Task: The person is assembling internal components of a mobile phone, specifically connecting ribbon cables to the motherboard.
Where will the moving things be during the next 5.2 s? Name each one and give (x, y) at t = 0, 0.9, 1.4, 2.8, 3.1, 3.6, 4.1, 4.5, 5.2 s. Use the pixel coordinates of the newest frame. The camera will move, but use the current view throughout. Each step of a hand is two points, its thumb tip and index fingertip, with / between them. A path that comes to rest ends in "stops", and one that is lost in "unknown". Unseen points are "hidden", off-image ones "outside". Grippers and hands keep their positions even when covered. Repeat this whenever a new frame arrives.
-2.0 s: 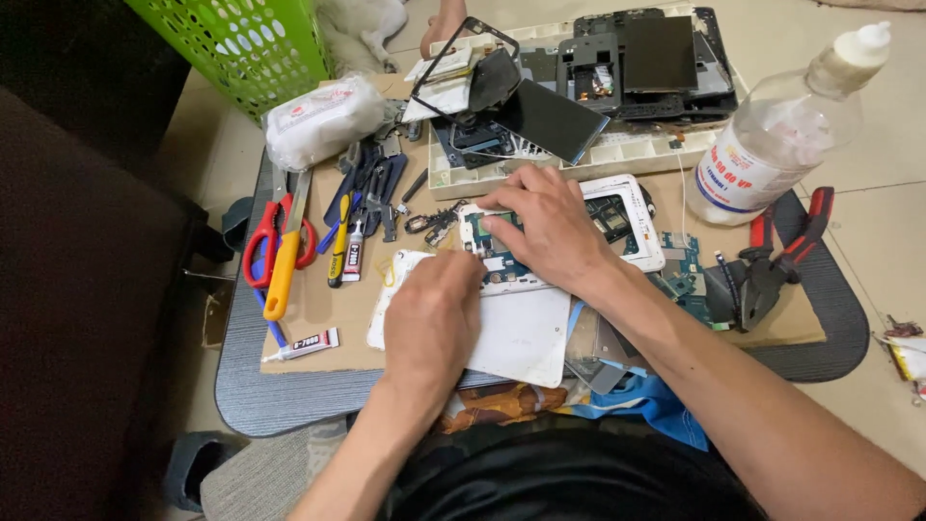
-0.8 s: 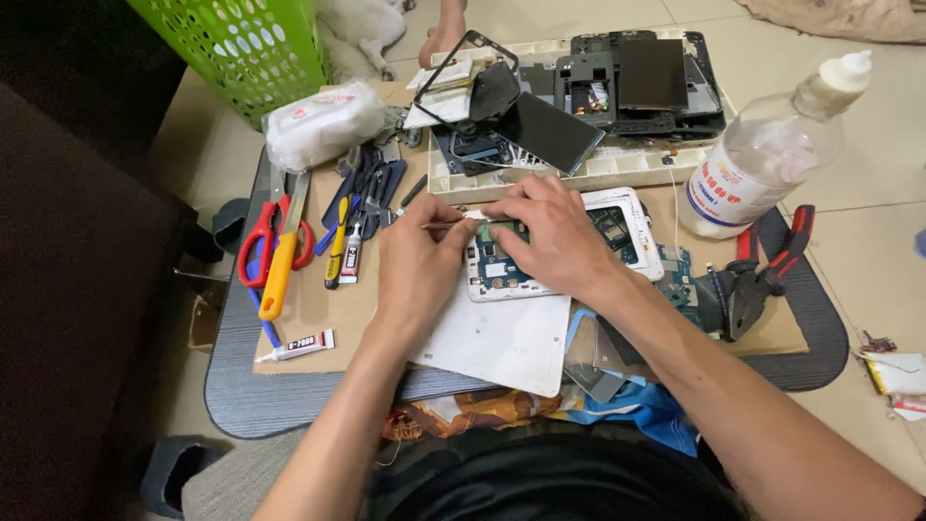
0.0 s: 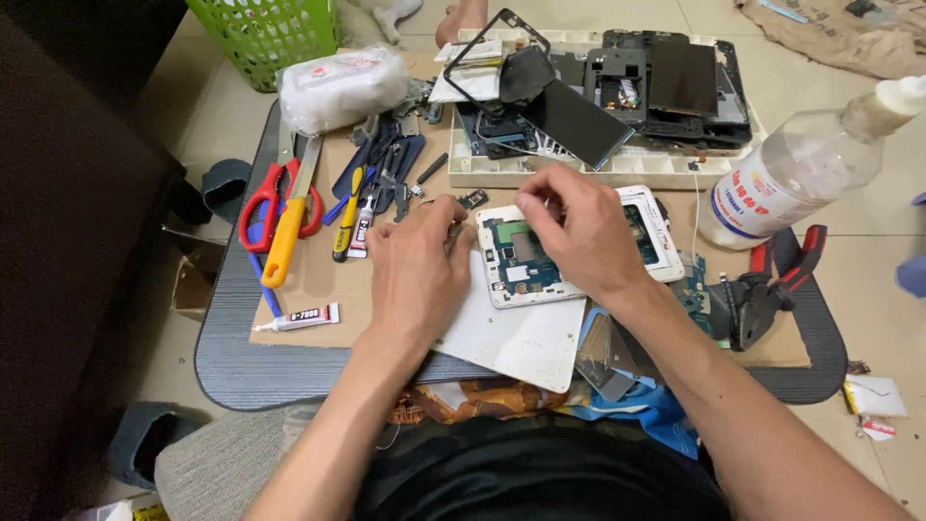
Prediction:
metal tweezers: (446, 230) (455, 261) stops
yellow-handled knife: (292, 213) (294, 180) (285, 213) (363, 192) (370, 211) (359, 210) (362, 196) (365, 210) (344, 222)
left hand: (460, 232)/(448, 222) (310, 194)/(295, 181) (301, 193)/(297, 179) (464, 210)/(432, 213) (465, 214)/(431, 231) (462, 214)/(425, 220) (470, 213)/(434, 214) (470, 217)/(435, 224) (415, 178)/(402, 195)
right hand: (508, 228)/(503, 224) (534, 210)/(524, 207) (536, 210)/(524, 206) (524, 209)/(521, 210) stops

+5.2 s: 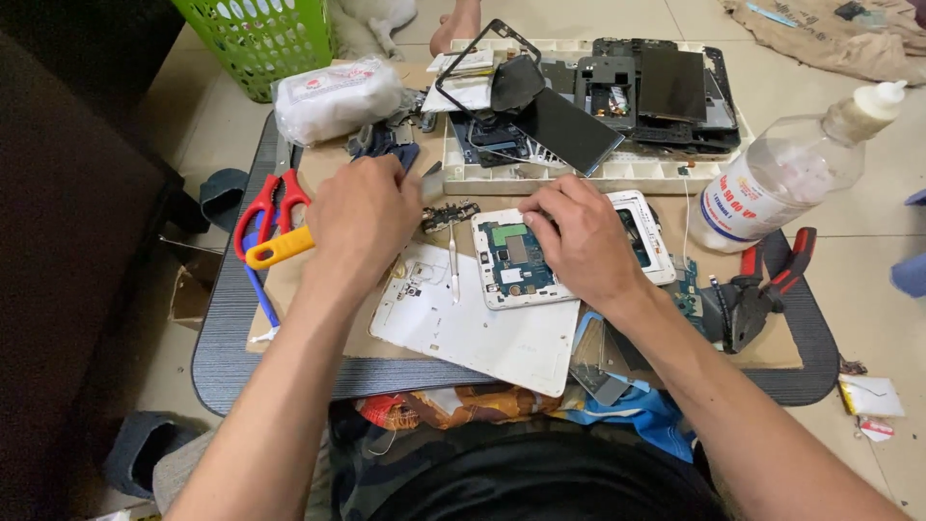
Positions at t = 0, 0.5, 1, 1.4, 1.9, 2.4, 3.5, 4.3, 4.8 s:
yellow-handled knife: (344, 226) (370, 224) (367, 256) (367, 283) (371, 300) (396, 317) (396, 283) (405, 275) (405, 275)
red-handled scissors: (276, 194) (276, 194) (276, 194) (276, 194) (276, 194) (276, 194) (276, 194) (287, 184) (295, 185)
left hand: (415, 183)/(402, 199) (405, 197)/(390, 188) (444, 210)/(453, 207) (457, 246)/(450, 250) (472, 243)/(452, 247) (484, 248)/(460, 263) (477, 218)/(453, 226) (346, 208)/(310, 196) (294, 222)/(258, 215)
right hand: (526, 214)/(520, 212) (539, 231)/(527, 229) (518, 218)/(508, 214) (514, 221)/(507, 222) (515, 218)/(507, 222) (515, 220)/(510, 225) (518, 212)/(513, 216) stops

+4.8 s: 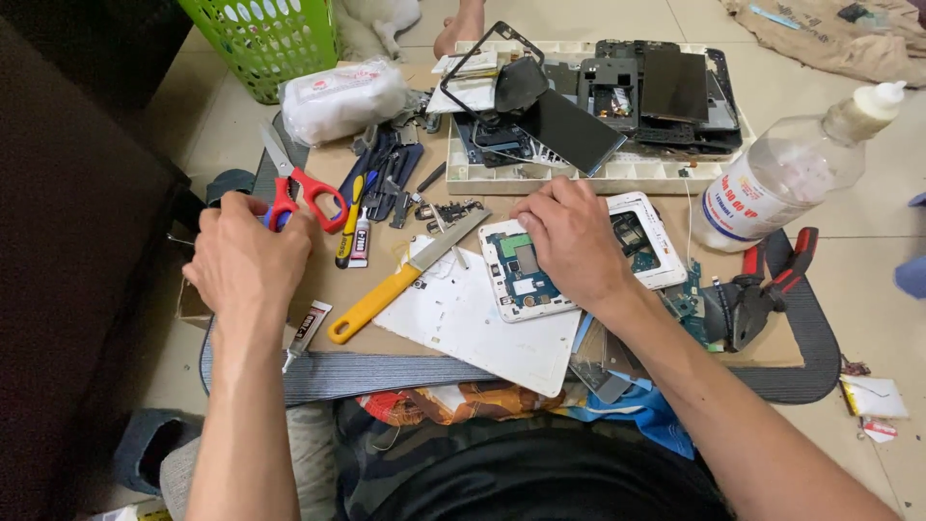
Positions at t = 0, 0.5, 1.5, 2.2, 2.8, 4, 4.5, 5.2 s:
small thin metal pry pick: hidden hidden (291, 217) (479, 236) (486, 236) (490, 227) stops
left hand: (300, 222)/(265, 215) (274, 223)/(263, 200) (284, 236)/(278, 240) (456, 246)/(451, 225) (481, 248)/(467, 240) (477, 242)/(477, 241) (479, 241)/(481, 241) (483, 249)/(480, 251)

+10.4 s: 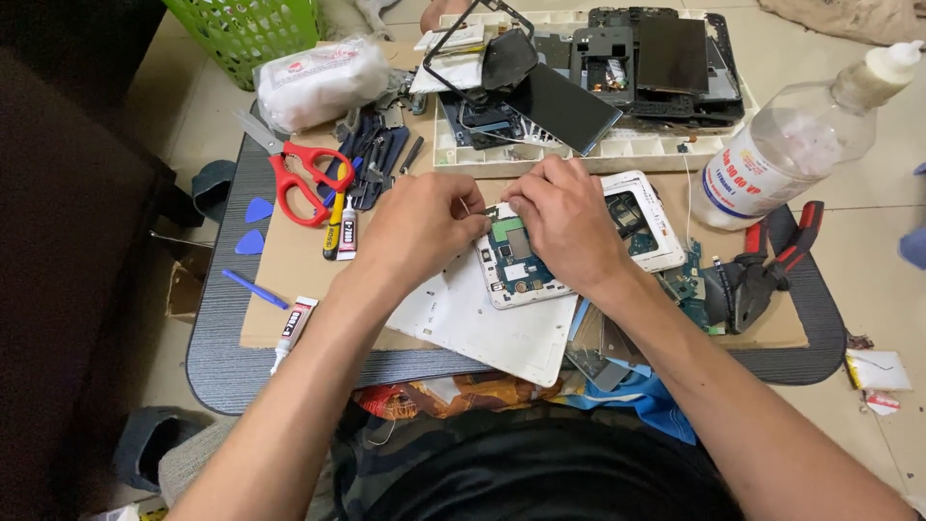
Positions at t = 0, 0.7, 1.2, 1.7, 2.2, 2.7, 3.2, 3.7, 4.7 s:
white phone frame with circuit board: (577, 239) (580, 239) (588, 217) (611, 243) (617, 254) (546, 235) (521, 253) (518, 243) (501, 260)
small thin metal pry pick: (489, 213) (472, 207) (471, 204) (490, 204) (494, 197) (504, 157) (563, 179) (570, 186) (556, 194)
left hand: (475, 228)/(475, 223) (466, 213)/(467, 212) (470, 205)/(466, 201) (485, 210)/(478, 199) (492, 202)/(490, 200) (511, 171)/(508, 167) (554, 187)/(557, 185) (560, 190)/(565, 189) (537, 200)/(535, 197)
right hand: (510, 195)/(507, 202) (513, 198)/(510, 207) (567, 131)/(555, 150) (586, 149)/(574, 167) (578, 168)/(580, 208) (606, 148)/(581, 158) (602, 197)/(566, 211) (602, 204)/(569, 213) (596, 210)/(562, 229)

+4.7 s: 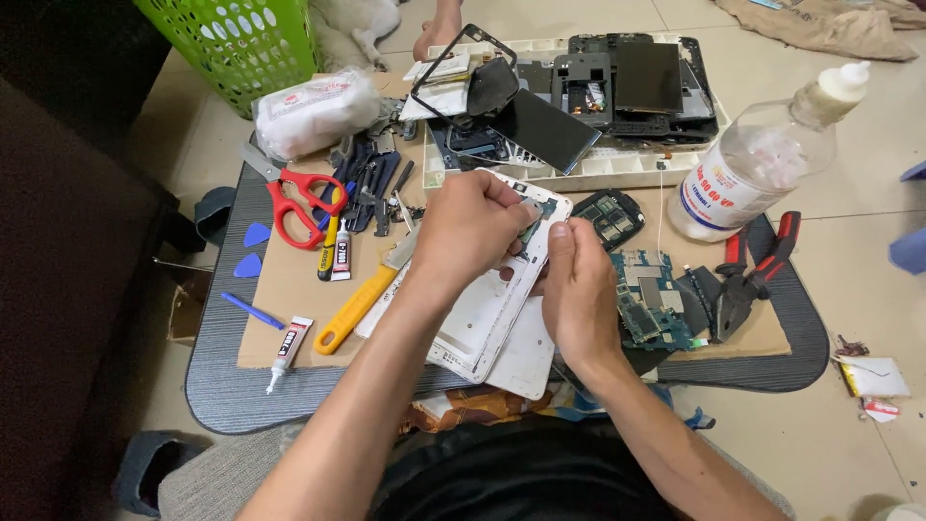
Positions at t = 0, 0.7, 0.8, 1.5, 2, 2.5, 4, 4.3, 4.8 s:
small thin metal pry pick: (535, 210) (540, 210) (540, 209) (539, 210) (538, 210) (540, 211) (538, 217) (535, 218) (518, 191)
left hand: (517, 216)/(516, 213) (529, 214)/(523, 211) (527, 216)/(520, 212) (521, 217)/(518, 211) (521, 219)/(521, 214) (527, 220)/(526, 217) (522, 226)/(522, 221) (523, 225)/(522, 222) (516, 197)/(505, 192)

